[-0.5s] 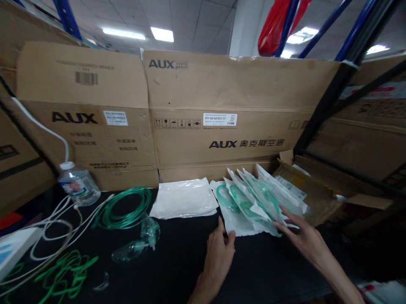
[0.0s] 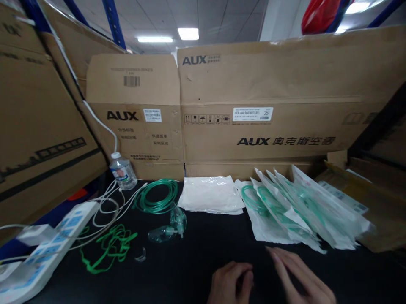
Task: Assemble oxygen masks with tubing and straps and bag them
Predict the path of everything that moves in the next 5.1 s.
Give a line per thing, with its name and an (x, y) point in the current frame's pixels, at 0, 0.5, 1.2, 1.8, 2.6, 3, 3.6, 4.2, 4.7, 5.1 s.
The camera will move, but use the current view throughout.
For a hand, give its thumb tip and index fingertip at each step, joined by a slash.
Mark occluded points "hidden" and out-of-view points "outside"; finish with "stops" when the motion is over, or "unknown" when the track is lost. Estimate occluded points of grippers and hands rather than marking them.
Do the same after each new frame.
clear green oxygen mask: (178, 220) (177, 221) (178, 221) (209, 255) (221, 265) (220, 268) (219, 268) (216, 270) (217, 267) (224, 258)
small metal nose clip: (141, 255) (141, 255) (141, 255) (141, 255) (141, 255) (140, 258) (138, 263) (150, 256) (201, 246) (197, 246)

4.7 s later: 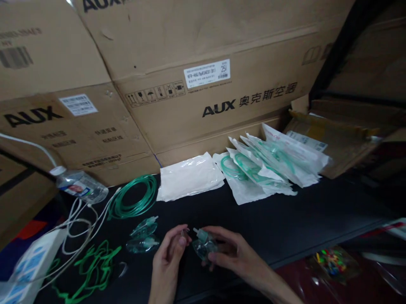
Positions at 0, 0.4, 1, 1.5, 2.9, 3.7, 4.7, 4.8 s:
clear green oxygen mask: (205, 247) (212, 235) (209, 241) (212, 257) (216, 262) (216, 264) stops
small metal nose clip: (185, 235) (183, 235) (196, 239) (193, 239) (204, 254) (205, 258) (205, 260) (206, 257)
left hand: (184, 235)/(185, 228) (186, 240)/(183, 233) (198, 240)/(195, 230) (196, 241)/(193, 233) (204, 246)/(203, 245) (205, 248)/(205, 246) stops
right hand: (207, 261)/(200, 235) (211, 259)/(208, 230) (209, 247)/(208, 238) (206, 253)/(204, 250) (209, 254)/(209, 262) (209, 258)/(209, 266) (208, 255)/(209, 267) (209, 253)/(210, 265)

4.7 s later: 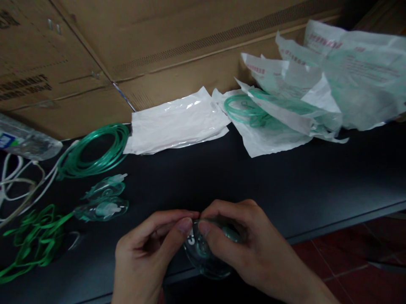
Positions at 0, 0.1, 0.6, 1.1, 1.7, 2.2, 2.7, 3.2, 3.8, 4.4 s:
clear green oxygen mask: (211, 247) (211, 246) (215, 243) (217, 245) (218, 241) (220, 238) (219, 241) (221, 239) (218, 241) (216, 241)
small metal nose clip: (191, 235) (193, 230) (195, 229) (194, 227) (193, 233) (196, 228) (193, 238) (197, 233) (194, 234) (196, 236)
left hand: (189, 220)/(190, 219) (187, 219)/(189, 218) (194, 232)/(200, 221) (194, 235)/(202, 227) (194, 239)/(199, 235) (195, 237)/(186, 220) (192, 234)/(195, 239) (194, 234)/(202, 234) (194, 233)/(199, 224) (194, 232)/(195, 226)
right hand: (196, 230)/(195, 246) (196, 226)/(197, 245) (199, 222)/(198, 242) (198, 223)/(200, 244) (204, 230)/(197, 246) (202, 224)/(198, 239) (201, 240)/(200, 252) (202, 230)/(204, 249) (202, 243)/(200, 253) (202, 239)/(203, 252)

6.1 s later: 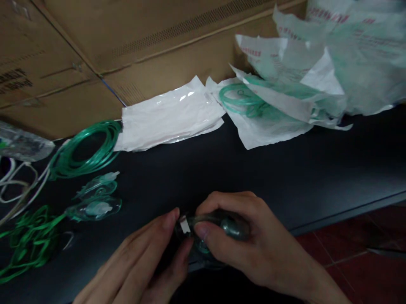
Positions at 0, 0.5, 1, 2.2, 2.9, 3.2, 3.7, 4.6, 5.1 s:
clear green oxygen mask: (212, 231) (204, 239) (192, 274) hidden hidden hidden hidden (176, 250) hidden
right hand: (195, 229)/(199, 247) (189, 249)/(176, 252) (200, 284)/(165, 291) unknown

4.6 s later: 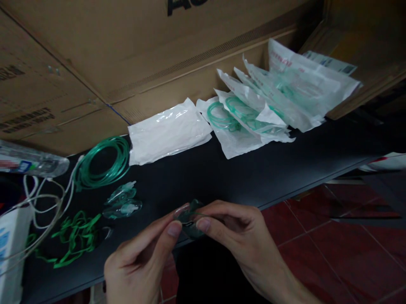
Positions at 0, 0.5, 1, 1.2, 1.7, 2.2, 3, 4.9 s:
clear green oxygen mask: (191, 219) (196, 219) (195, 228) (195, 230) (193, 231) (192, 231) (191, 231) (182, 197)
small metal nose clip: (188, 222) (194, 223) (194, 231) (195, 235) (192, 234) (191, 234) (189, 233) (177, 207)
left hand: (179, 223)/(177, 214) (185, 221)/(183, 218) (185, 227)/(184, 223) (185, 230)/(186, 225) (186, 229)/(188, 232) (186, 229)/(186, 226) (183, 228)/(182, 223) (179, 215)/(185, 211)
right hand: (194, 226)/(193, 222) (199, 229)/(196, 220) (199, 235)/(191, 224) (200, 237)/(194, 232) (199, 235)/(193, 236) (193, 236)/(184, 228) (193, 238)/(189, 240) (195, 213)/(189, 207)

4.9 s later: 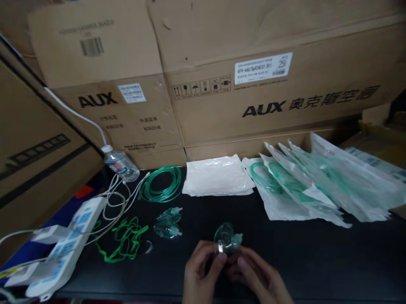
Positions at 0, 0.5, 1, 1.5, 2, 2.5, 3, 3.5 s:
clear green oxygen mask: (227, 239) (237, 238) (237, 241) (237, 244) (238, 241) (268, 247) (271, 242) (271, 243)
green elastic strap: (126, 236) (126, 236) (128, 241) (128, 241) (155, 239) (187, 237) (226, 235) (234, 226)
left hand: (224, 256)/(226, 255) (164, 257)/(166, 241) (131, 241)/(135, 238) (137, 236)/(137, 239) unknown
right hand: (240, 261)/(229, 253) (245, 240)/(234, 235) unknown

